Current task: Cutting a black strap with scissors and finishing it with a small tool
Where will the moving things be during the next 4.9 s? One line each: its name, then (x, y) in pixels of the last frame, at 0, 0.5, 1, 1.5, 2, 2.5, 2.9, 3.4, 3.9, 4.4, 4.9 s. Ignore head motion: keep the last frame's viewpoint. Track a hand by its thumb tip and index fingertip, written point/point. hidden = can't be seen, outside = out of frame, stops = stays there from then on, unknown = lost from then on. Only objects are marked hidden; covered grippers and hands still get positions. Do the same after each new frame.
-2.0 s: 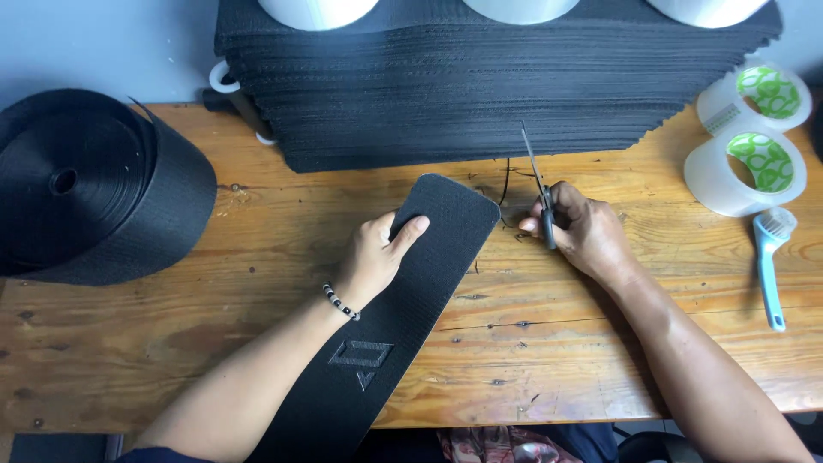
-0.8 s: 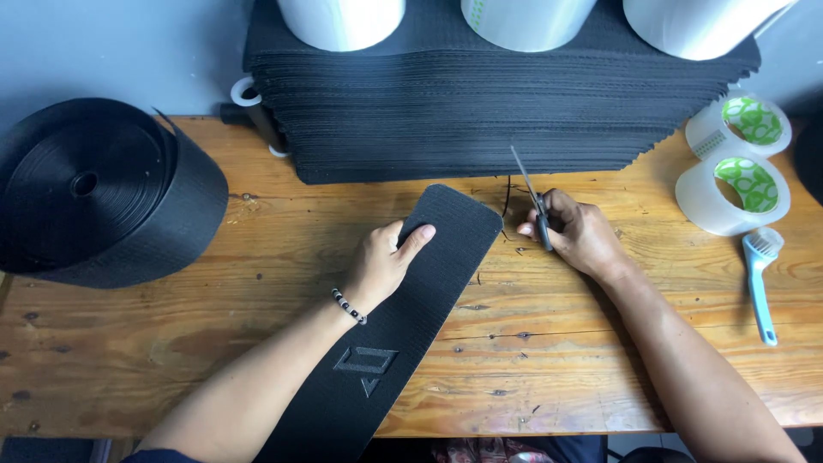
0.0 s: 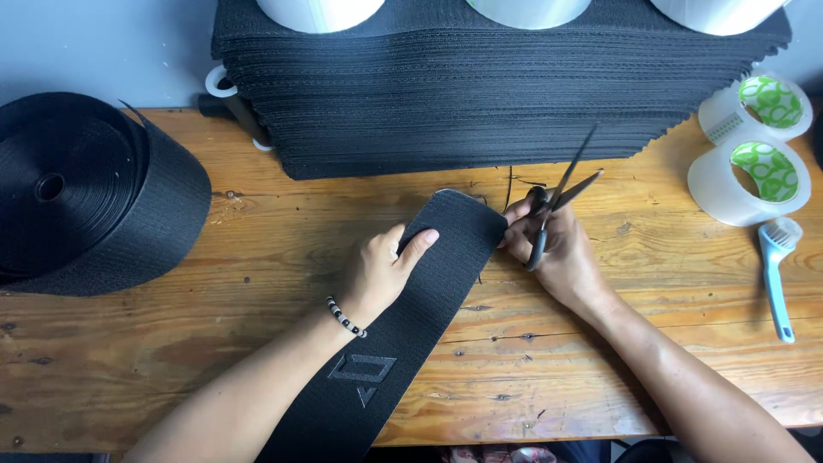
black strap with embossed logo: (363, 367) (360, 362) (359, 362) (364, 371) (373, 356) (510, 252) (425, 191) (410, 238) (403, 258) (401, 245) (396, 255)
black-handled scissors: (550, 208) (575, 208) (610, 234) stops
left hand: (432, 229)/(402, 262) (415, 224)/(410, 225) (415, 224)/(410, 224) (434, 239)/(409, 269) (450, 244)/(422, 257) (621, 119)/(576, 126) outside (235, 242)/(219, 202) (231, 285)/(221, 270) (223, 289)/(207, 295) (213, 268)/(196, 277)
right hand: (503, 234)/(519, 212) (600, 231)/(607, 201) (607, 248)/(621, 207) (488, 259)/(499, 291) (511, 248)/(498, 268) (496, 283)/(477, 265) (503, 293)/(485, 252) (571, 257)/(590, 246) (565, 261)/(579, 251) (570, 256)/(568, 253) (559, 263)/(570, 248)

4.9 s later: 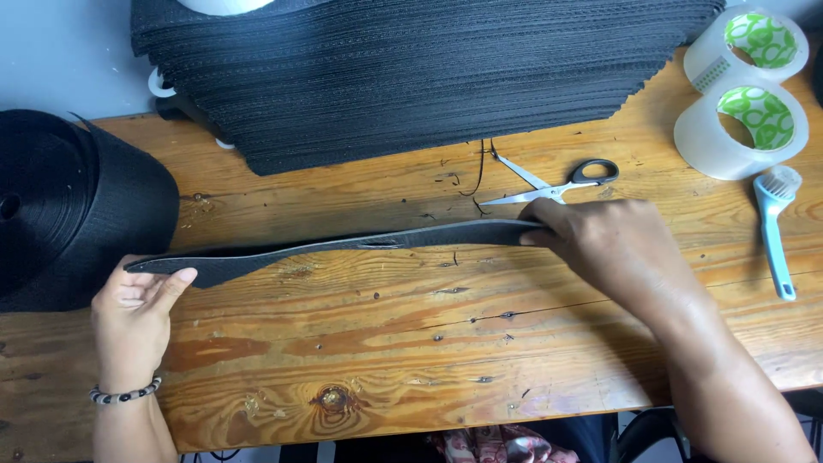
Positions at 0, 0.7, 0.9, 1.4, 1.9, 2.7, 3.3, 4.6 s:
black strap with embossed logo: (366, 242) (349, 225) (353, 228) (357, 232) (360, 234) stops
left hand: (189, 270)/(173, 281) (154, 273)/(142, 272) (159, 272)/(151, 263) (167, 274)/(161, 257) (175, 280)/(168, 261) (173, 281)/(166, 263) (174, 282)/(167, 267) (179, 285)/(172, 273)
right hand: (533, 236)/(544, 218) (551, 206)/(601, 207) (555, 205)/(605, 207) (554, 209)/(595, 213) (557, 206)/(595, 212) (559, 199)/(599, 209) (557, 202)/(599, 209) (564, 196)/(600, 208)

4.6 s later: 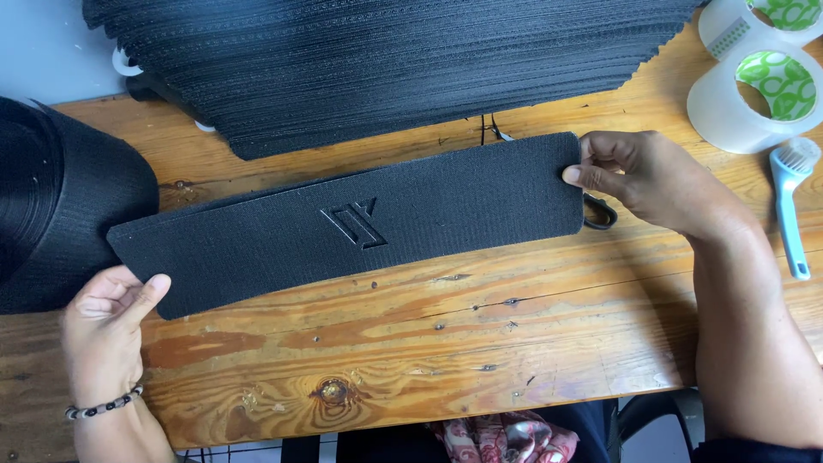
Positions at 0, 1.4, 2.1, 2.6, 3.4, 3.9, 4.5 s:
black strap with embossed logo: (354, 223) (376, 255) (386, 254) (380, 255) (375, 262) (360, 277) (349, 287)
black-handled scissors: (585, 201) (585, 201) (585, 201) (585, 201) (585, 201) (515, 142) (545, 158)
left hand: (163, 279)/(154, 267) (171, 302)/(135, 264) (420, 304)/(423, 223) (402, 267)/(405, 207) (383, 230)/(363, 222) (378, 243)/(360, 245) (369, 252)/(353, 252)
right hand: (568, 175)/(606, 187) (574, 209)/(612, 217) (573, 210)/(613, 216) (582, 212)/(620, 216) (585, 217)/(611, 222) (575, 187)/(575, 173) (572, 179)/(566, 168)

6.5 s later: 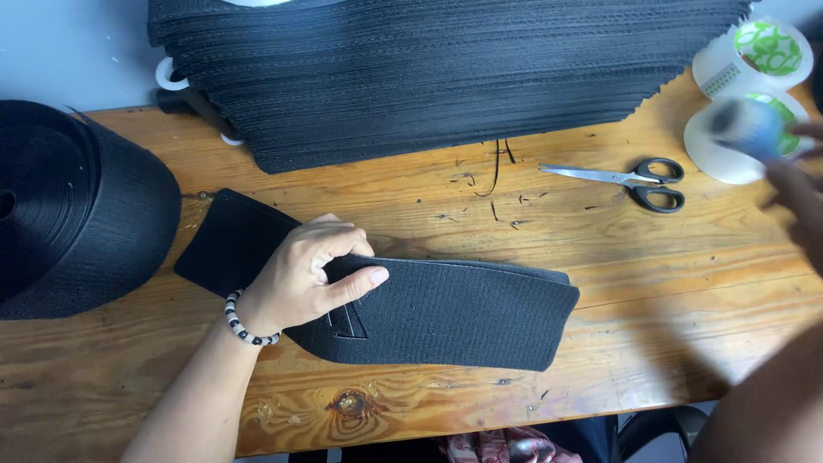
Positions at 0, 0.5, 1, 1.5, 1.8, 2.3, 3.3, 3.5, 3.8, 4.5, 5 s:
black strap with embossed logo: (360, 309) (361, 307) (362, 308) (363, 315) (363, 316) (363, 322) (365, 326) stops
small light blue brush: (775, 149) (568, 151) (569, 175) (520, 188) (541, 162) (536, 159) (529, 171) (514, 164) (519, 182) (530, 161) (519, 164)
left hand: (384, 272)/(361, 273) (384, 270)/(365, 266) (384, 268)/(361, 278) (385, 274)/(361, 281) (381, 278)/(366, 280) (385, 287)/(373, 284) (389, 292)/(372, 291) stops
right hand: (741, 150)/(754, 118) (567, 167)/(558, 140) (569, 191)/(562, 172) (527, 202)/(520, 189) (540, 180)/(531, 155) (538, 172)/(523, 146) (539, 180)/(528, 160) (524, 180)/(513, 160) (525, 191)/(516, 174) (539, 170)/(527, 153) (526, 182)/(513, 160)

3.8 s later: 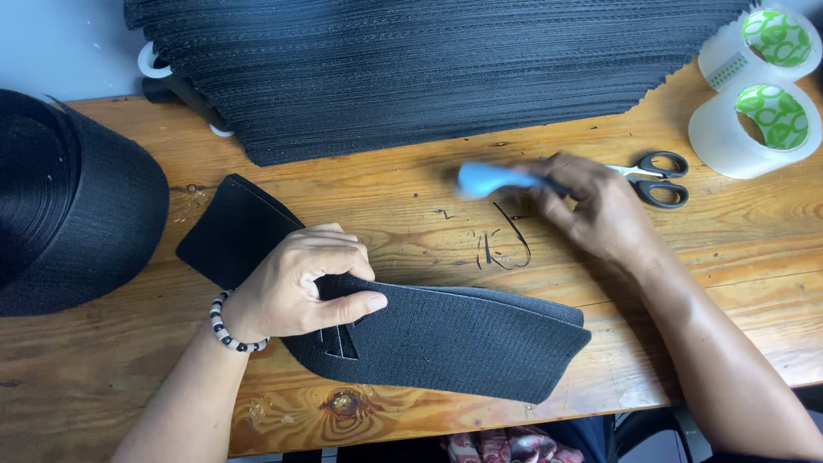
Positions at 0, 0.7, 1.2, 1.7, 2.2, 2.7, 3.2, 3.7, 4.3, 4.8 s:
black strap with embossed logo: (359, 332) (359, 334) (357, 336) (349, 335) (337, 262) (325, 241) (316, 239) stops
small light blue brush: (521, 180) (533, 158) (522, 161) (473, 199) (512, 245) (555, 294) (503, 192) (550, 198) (599, 187) (596, 183)
thin black strap offcut: (517, 231) (517, 231) (517, 231) (517, 231) (523, 307) (529, 388) hidden hidden hidden hidden
left hand: (387, 297)/(367, 296) (388, 298)/(368, 296) (385, 301)/(367, 299) (381, 297)/(363, 296) (322, 222)/(313, 221) (303, 191)/(298, 200) (284, 187)/(285, 197) (287, 195)/(283, 203) stops
right hand: (527, 189)/(518, 171) (542, 168)/(529, 149) (527, 179)/(515, 157) (497, 203)/(486, 206) (592, 170)/(580, 160) (567, 280)/(548, 279) (502, 203)/(499, 190) (557, 197)/(545, 189) (612, 185)/(602, 186) (602, 183)/(600, 187)

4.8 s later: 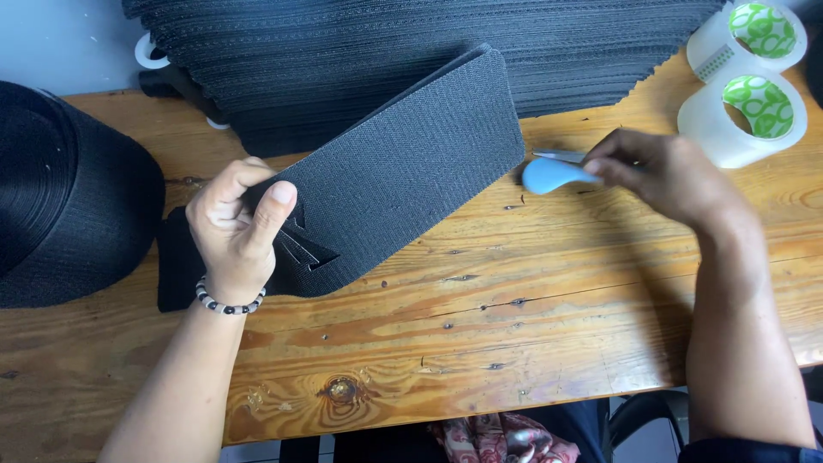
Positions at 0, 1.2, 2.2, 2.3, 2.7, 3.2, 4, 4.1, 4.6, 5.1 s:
black strap with embossed logo: (312, 233) (315, 235) (320, 236) (320, 237) (323, 239) (340, 245) (354, 264) stops
small light blue brush: (585, 174) (455, 347) (524, 350) (529, 315) (483, 286) (636, 146) (654, 120) (645, 123) (609, 129) (631, 116)
left hand: (286, 184)/(281, 194) (291, 182)/(288, 191) (296, 191)/(291, 201) (296, 191)/(291, 200) (306, 187)/(300, 201) (325, 203)/(315, 212) (361, 229)/(348, 235) (362, 231)/(349, 236) stops
right hand: (591, 173)/(589, 177) (457, 340)/(450, 339) (518, 321)/(526, 326) (536, 289)/(537, 297) (494, 288)/(482, 287) (654, 144)/(647, 151) (658, 123)/(664, 125) (648, 125)/(654, 126) (608, 131)/(617, 133) (636, 119)/(639, 120)

